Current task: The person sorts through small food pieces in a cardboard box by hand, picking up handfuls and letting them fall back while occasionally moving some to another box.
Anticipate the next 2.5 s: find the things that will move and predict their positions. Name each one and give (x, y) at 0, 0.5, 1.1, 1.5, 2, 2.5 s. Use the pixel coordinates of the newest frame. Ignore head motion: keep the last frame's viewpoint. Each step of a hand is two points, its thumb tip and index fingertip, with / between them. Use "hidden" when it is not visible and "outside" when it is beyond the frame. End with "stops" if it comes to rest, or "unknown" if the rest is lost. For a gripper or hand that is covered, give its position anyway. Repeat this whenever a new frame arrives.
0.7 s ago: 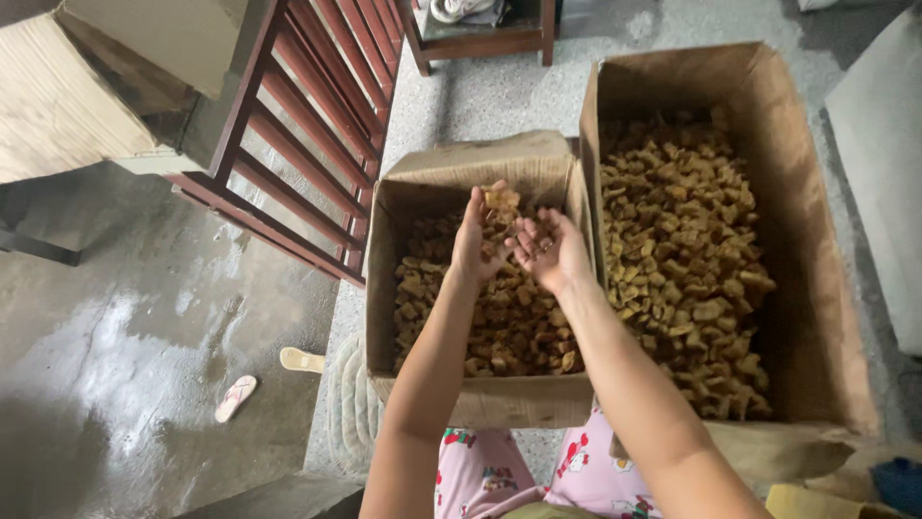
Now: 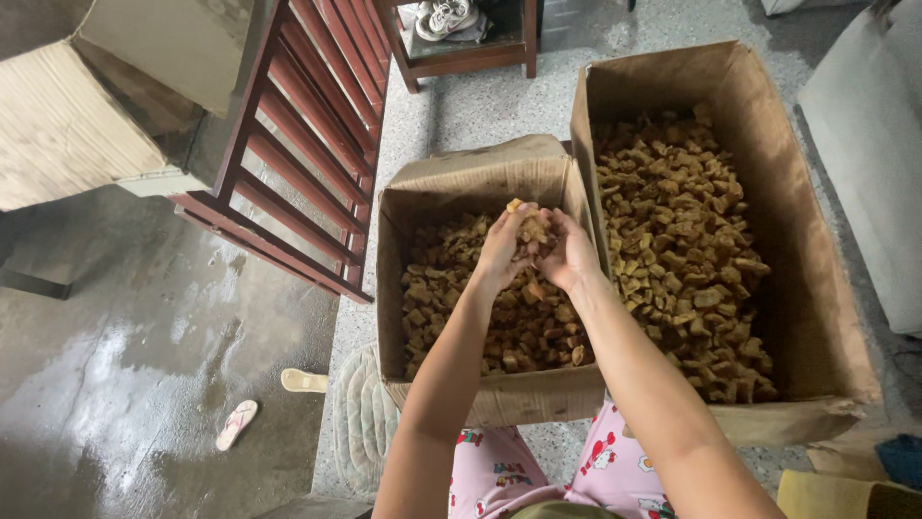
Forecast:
handful of golden-brown food pieces: (533, 229) (543, 218) (547, 217) (553, 223) (556, 219) (528, 218)
left hand: (522, 209)/(534, 208) (544, 211)/(546, 197) (565, 231)/(535, 198) (566, 230)/(544, 207) (557, 225)/(559, 197) (482, 198)/(496, 190)
right hand: (557, 211)/(549, 214) (577, 194)/(551, 193) (579, 191)/(546, 195) (580, 190)/(548, 190) (582, 197)/(548, 196) (572, 198)/(556, 191)

